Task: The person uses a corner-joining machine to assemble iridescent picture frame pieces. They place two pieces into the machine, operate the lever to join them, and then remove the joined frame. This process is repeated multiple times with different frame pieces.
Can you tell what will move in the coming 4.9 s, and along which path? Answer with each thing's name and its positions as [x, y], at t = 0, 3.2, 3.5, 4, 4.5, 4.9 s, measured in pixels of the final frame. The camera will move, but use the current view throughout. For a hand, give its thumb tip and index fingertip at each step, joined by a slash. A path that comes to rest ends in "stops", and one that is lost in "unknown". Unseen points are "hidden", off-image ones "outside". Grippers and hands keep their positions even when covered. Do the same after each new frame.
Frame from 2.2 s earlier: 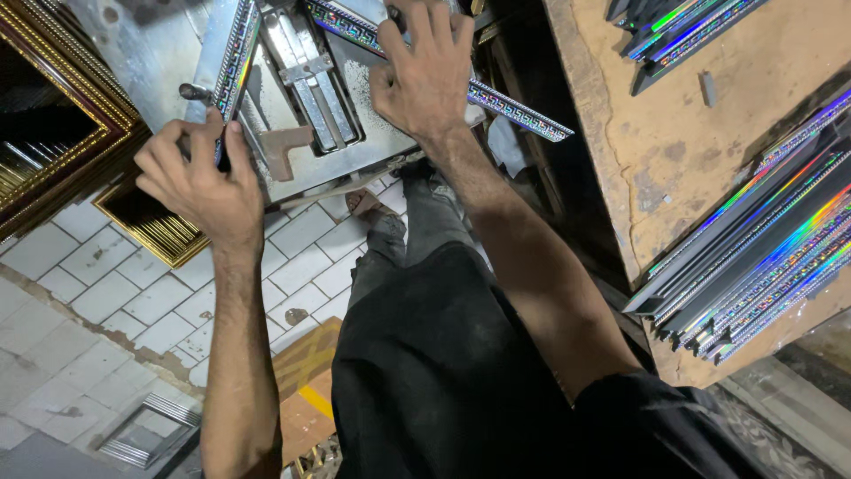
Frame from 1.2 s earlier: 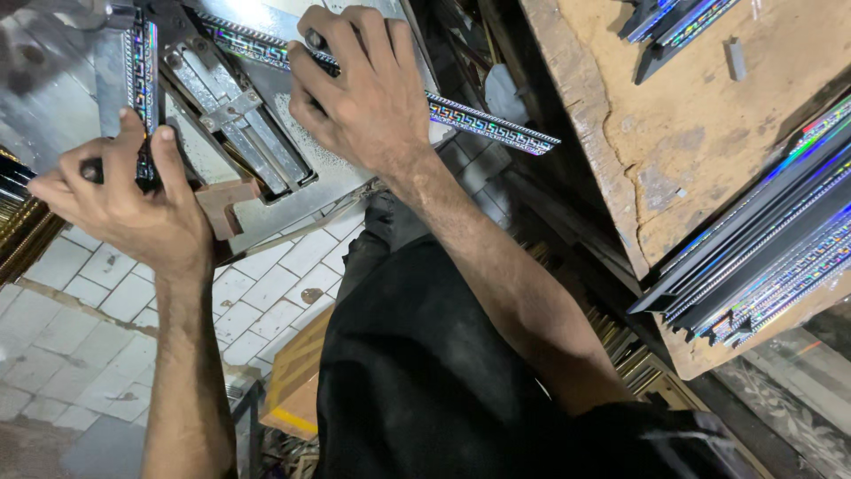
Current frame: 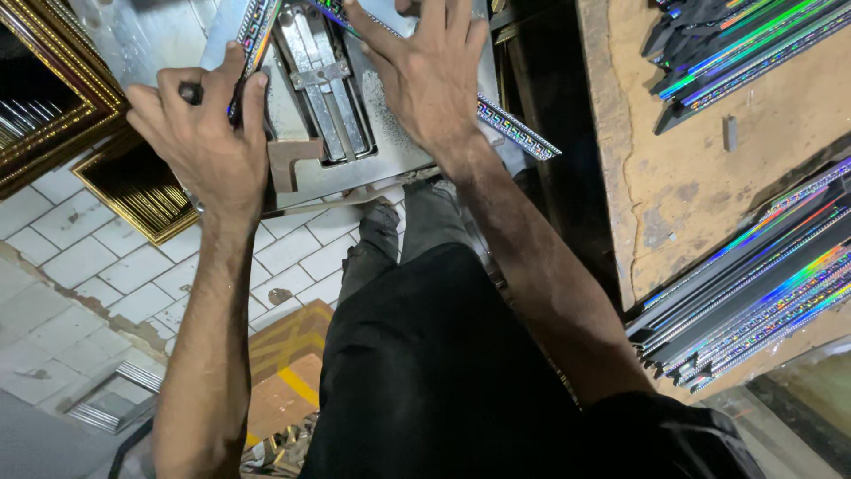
short iridescent frame strip: [253, 47] [260, 31] [265, 28] [265, 42] [258, 40] [273, 27]
long iridescent frame strip: [481, 109] [483, 109] [420, 43] [498, 117] [497, 104] [422, 51]
left hand: [262, 87]/[236, 57] [262, 65]/[245, 31] [264, 75]/[243, 43] [265, 74]/[244, 44] [266, 48]/[242, 17] [269, 72]/[250, 45]
right hand: [372, 46]/[356, 5] [336, 15]/outside [394, 51]/[380, 18] [387, 46]/[381, 24] [382, 33]/[377, 4] [390, 54]/[375, 18]

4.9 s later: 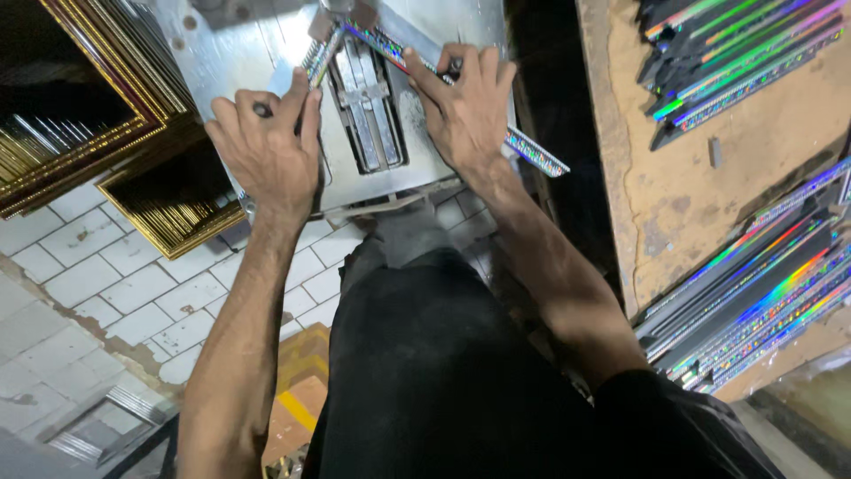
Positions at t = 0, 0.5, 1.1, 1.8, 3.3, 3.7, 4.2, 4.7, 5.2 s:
short iridescent frame strip: [319, 60] [317, 60] [310, 252] [313, 377] [268, 358] [279, 294] [300, 271] [301, 279] [299, 283]
long iridescent frame strip: [445, 82] [440, 76] [431, 233] [346, 268] [175, 168] [261, 121] [275, 93] [238, 180] [239, 182]
L-shaped iridescent frame half: hidden hidden hidden hidden [449, 203] [432, 190] [445, 176] stops
left hand: [312, 97]/[297, 74] [310, 96]/[294, 72] [364, 215]/[384, 174] [323, 288]/[318, 299] [206, 228]/[159, 203] [259, 167]/[250, 130] [300, 98]/[292, 71] [303, 85]/[292, 60] [307, 75]/[296, 50]
right hand: [417, 84]/[407, 54] [419, 82]/[404, 51] [497, 268]/[503, 233] [479, 168]/[462, 158] [449, 111]/[454, 79] [415, 94]/[406, 62] [416, 74]/[400, 32] [420, 69]/[404, 40] [412, 65]/[399, 35]

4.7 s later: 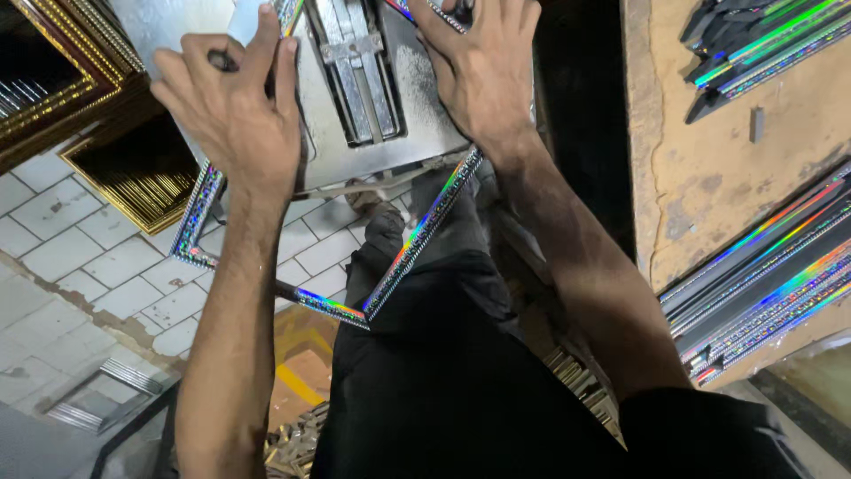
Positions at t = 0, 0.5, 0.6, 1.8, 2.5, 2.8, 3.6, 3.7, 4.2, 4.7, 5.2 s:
short iridescent frame strip: [293, 294] [290, 296] [289, 300] [178, 212] [414, 42] [383, 2] outside outside outside [338, 266] hidden
long iridescent frame strip: [210, 180] [212, 181] [213, 188] [256, 65] [418, 204] [420, 203] [420, 222] [420, 224] [417, 210] [450, 266] hidden
L-shaped iridescent frame half: [463, 170] [464, 176] [462, 177] [361, 254] [182, 208] [194, 219] [187, 224] [188, 224] [184, 221] [579, 72] outside
left hand: [286, 57]/[270, 25] [290, 45]/[275, 11] [292, 46]/[273, 17] [240, 283]/[257, 267] outside [279, 50]/[253, 55] [284, 55]/[268, 24] [283, 58]/[269, 27] [268, 56]/[250, 19] [305, 206]/[255, 188] [731, 14]/outside
right hand: [432, 37]/outside [423, 31]/outside [430, 44]/outside outside [383, 56]/outside [404, 37]/outside [405, 34]/[398, 0] [405, 37]/[396, 4] [392, 25]/outside [496, 255]/[483, 238] outside

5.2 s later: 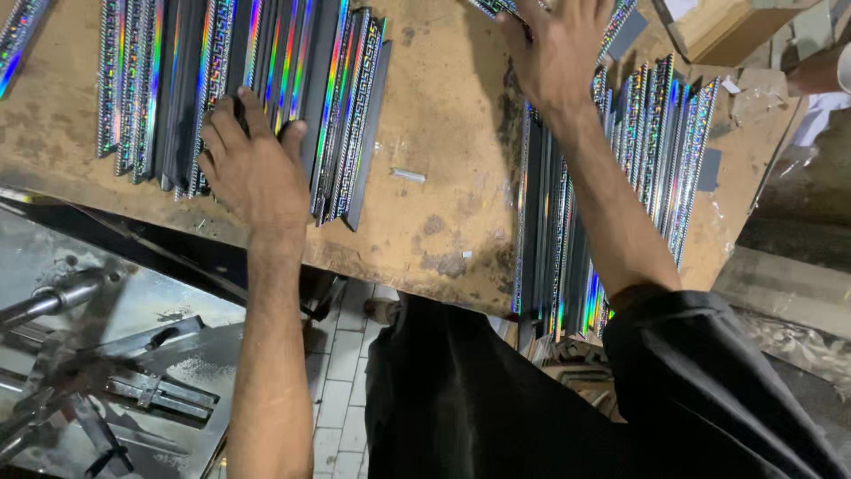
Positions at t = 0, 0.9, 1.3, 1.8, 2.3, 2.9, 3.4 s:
L-shaped iridescent frame half: [614, 27] [519, 57] stops
short iridescent frame strip: [253, 73] [104, 467] [66, 433] [56, 445] [94, 389] [77, 400] [143, 421]
long iridescent frame strip: hidden [386, 236] [146, 393] [143, 356] [119, 355] [114, 351] [190, 399]
left hand: [303, 123]/[244, 94] [191, 425]/[156, 418] [142, 393]/[122, 390] [129, 393]/[105, 390] [142, 369]/[116, 362] [128, 376]/[101, 370] [179, 409]/[146, 405]
right hand: [509, 18]/outside [435, 234]/[426, 239] [205, 334]/[169, 334] [194, 309]/[159, 310] [176, 314]/[157, 313] [185, 303]/[171, 298] [280, 314]/[270, 281]

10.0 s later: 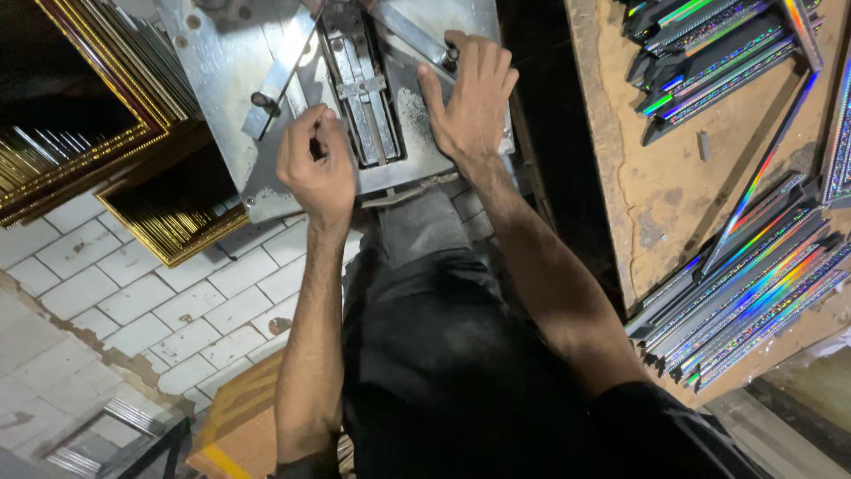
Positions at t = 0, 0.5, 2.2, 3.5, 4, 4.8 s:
left hand: [329, 113]/[325, 109] [339, 97]/[333, 88] unknown
right hand: [416, 62]/[451, 30] [417, 65]/[452, 26] [441, 76]/[466, 33] [439, 183]/[443, 162] [385, 85]/[387, 65] [375, 110]/[368, 84]

